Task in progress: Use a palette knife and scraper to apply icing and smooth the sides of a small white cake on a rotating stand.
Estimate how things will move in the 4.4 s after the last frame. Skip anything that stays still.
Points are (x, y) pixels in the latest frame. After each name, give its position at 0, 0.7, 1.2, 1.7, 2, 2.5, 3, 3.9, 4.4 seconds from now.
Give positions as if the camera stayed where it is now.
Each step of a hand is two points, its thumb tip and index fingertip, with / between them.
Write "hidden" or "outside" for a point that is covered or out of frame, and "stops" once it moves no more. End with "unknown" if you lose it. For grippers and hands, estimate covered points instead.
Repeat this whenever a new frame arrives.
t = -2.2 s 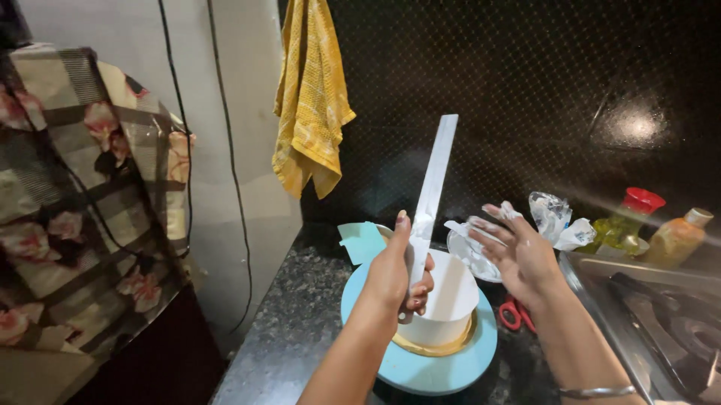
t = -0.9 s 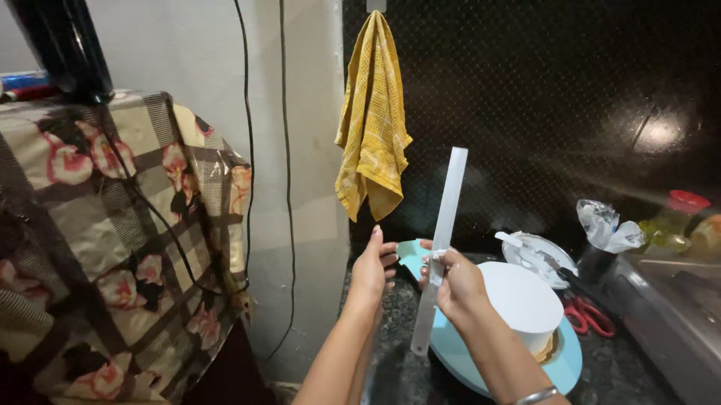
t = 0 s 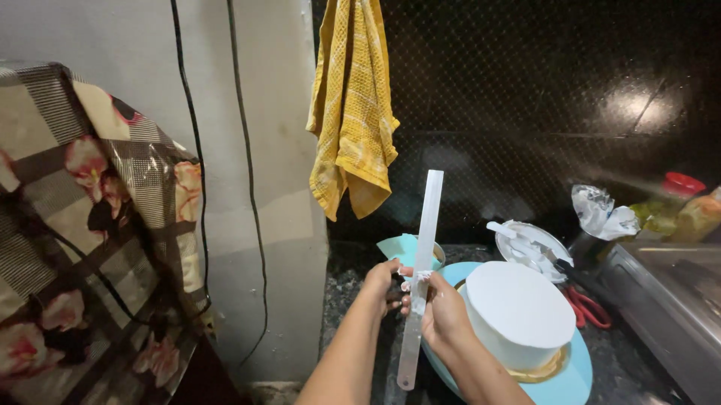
long metal palette knife: (421, 280) (424, 276) (484, 265) (635, 281) (698, 302) (714, 306) (716, 313) (717, 322) (718, 327)
teal rectangular scraper: (403, 250) (400, 249) (417, 222) (511, 222) (586, 233) (625, 240) (638, 252) (636, 286) (606, 293)
left hand: (397, 260)/(401, 267) (399, 259)/(407, 272) (414, 237)/(424, 246) (538, 234)/(540, 254) (633, 243)/(631, 264) (677, 245)/(655, 253) (681, 252)/(668, 273) (643, 253)/(672, 301) (625, 295)/(610, 297)
right hand: (424, 275)/(402, 271) (424, 271)/(403, 270) (472, 273)/(458, 254) (623, 281)/(609, 256) (679, 302)/(690, 275) (701, 308)/(708, 279) (705, 310)/(708, 277) (707, 270)/(667, 266) (661, 273)/(640, 267)

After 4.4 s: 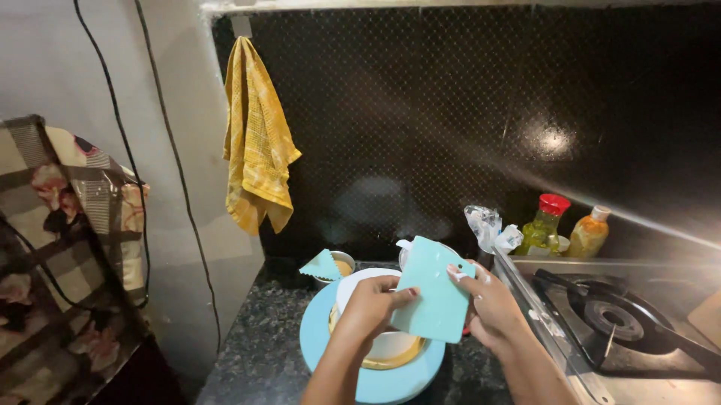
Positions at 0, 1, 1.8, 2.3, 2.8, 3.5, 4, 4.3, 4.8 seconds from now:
teal rectangular scraper: (434, 289) (448, 299) (436, 301) (429, 304) (425, 309) (421, 321) (420, 332) stops
left hand: (412, 282)/(417, 288) (300, 304)/(318, 324) (308, 316)/(312, 334) (313, 327)/(314, 353) (317, 327)/(304, 354) (316, 335)/(314, 360) (323, 343)/(329, 372) (344, 362)/(352, 396) (359, 381)/(349, 391)
right hand: (453, 270)/(449, 267) (463, 309)/(473, 303) (444, 315)/(457, 307) (434, 324)/(446, 314) (427, 327)/(443, 321) (422, 340)/(437, 330) (418, 350)/(436, 338) (416, 355)/(434, 345) (418, 358)/(436, 349)

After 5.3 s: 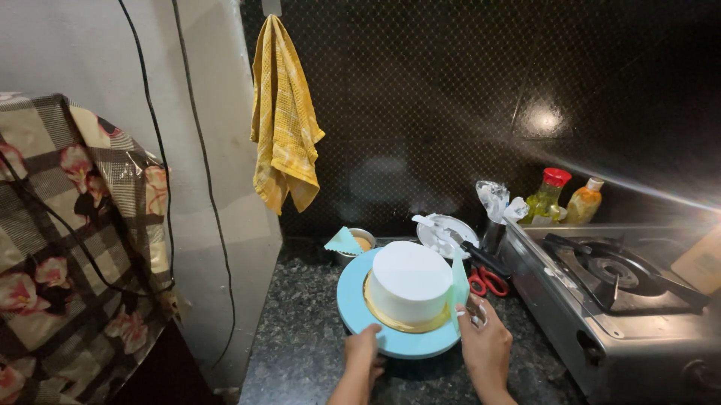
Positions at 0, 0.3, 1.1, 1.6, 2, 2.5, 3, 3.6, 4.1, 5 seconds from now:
left hand: (383, 330)/(373, 344) (393, 334)/(394, 351) (381, 327)/(375, 339) (388, 328)/(388, 342) (382, 326)/(381, 340) (391, 328)/(386, 341) (396, 335)/(394, 348) (417, 351)/(413, 353) (430, 353)/(423, 361) (408, 341)/(404, 352)

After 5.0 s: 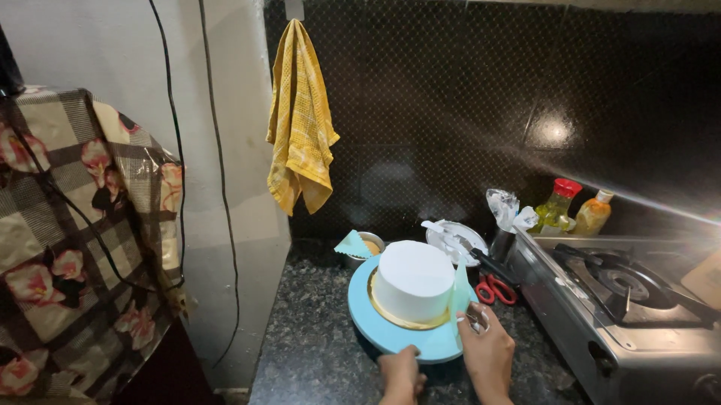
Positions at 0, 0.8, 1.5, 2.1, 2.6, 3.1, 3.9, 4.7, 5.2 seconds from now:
teal rectangular scraper: (460, 295) (484, 296) (520, 156) (466, 181) (437, 206) (423, 214) (441, 210) (428, 221) (419, 226)
left hand: (413, 346)/(408, 357) (459, 359)/(458, 362) (422, 204)/(431, 208) (438, 206)/(446, 216) (398, 195)/(408, 209) (406, 193)/(407, 199) (428, 188)/(429, 192) (415, 201)/(414, 203) (406, 207)/(404, 210)
right hand: (460, 313)/(472, 306) (495, 317)/(509, 307) (538, 179)/(548, 170) (479, 212)/(486, 200) (474, 225)/(476, 218) (510, 224)/(487, 206) (506, 226)/(496, 210) (480, 242)/(473, 238) (479, 254)/(482, 258)

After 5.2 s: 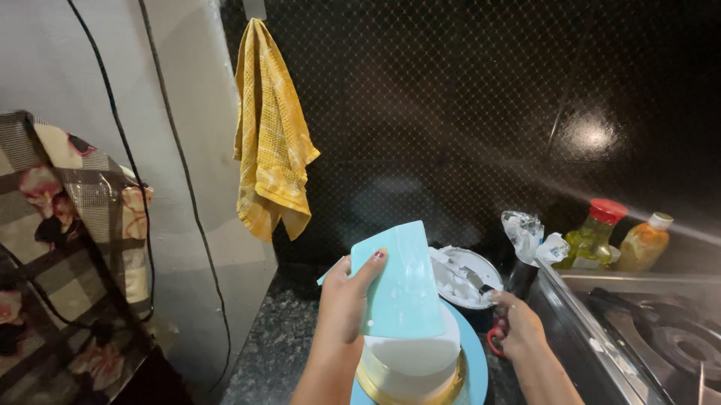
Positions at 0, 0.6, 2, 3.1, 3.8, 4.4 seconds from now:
teal rectangular scraper: (397, 281) (395, 284) (378, 282) (355, 257) (351, 273) (351, 273)
yellow kitchen towel: (273, 134) (273, 134) (273, 134) (273, 134) (273, 134) (289, 143)
left hand: (381, 255)/(383, 255) (378, 260)/(382, 261) (341, 263)/(356, 262) (326, 208)/(329, 206) (310, 196)/(297, 189) (291, 95)/(257, 85)
right hand: (493, 295)/(497, 301) (500, 312)/(478, 297) (417, 285)/(412, 246) (374, 239)/(365, 245) (354, 256)/(358, 239) (320, 149)/(328, 131)

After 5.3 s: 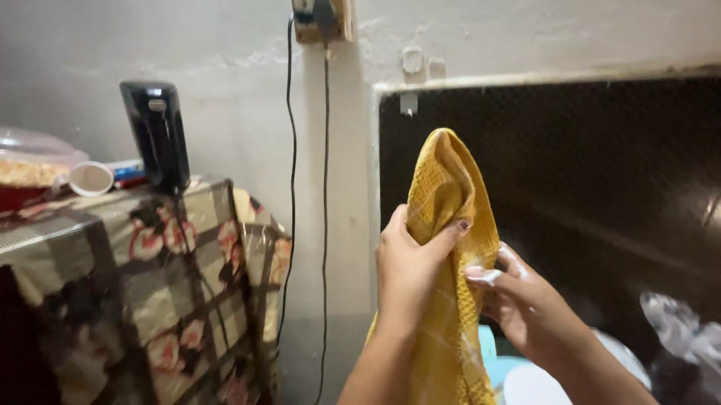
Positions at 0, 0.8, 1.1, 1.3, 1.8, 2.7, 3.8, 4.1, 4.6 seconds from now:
yellow kitchen towel: (445, 276) outside outside outside outside outside outside outside outside
left hand: (463, 223)/(438, 215) (415, 342)/(392, 343) (410, 387)/(386, 370) outside outside outside outside outside outside
right hand: (480, 272)/(468, 248) (472, 388)/(444, 377) outside outside outside outside outside outside outside

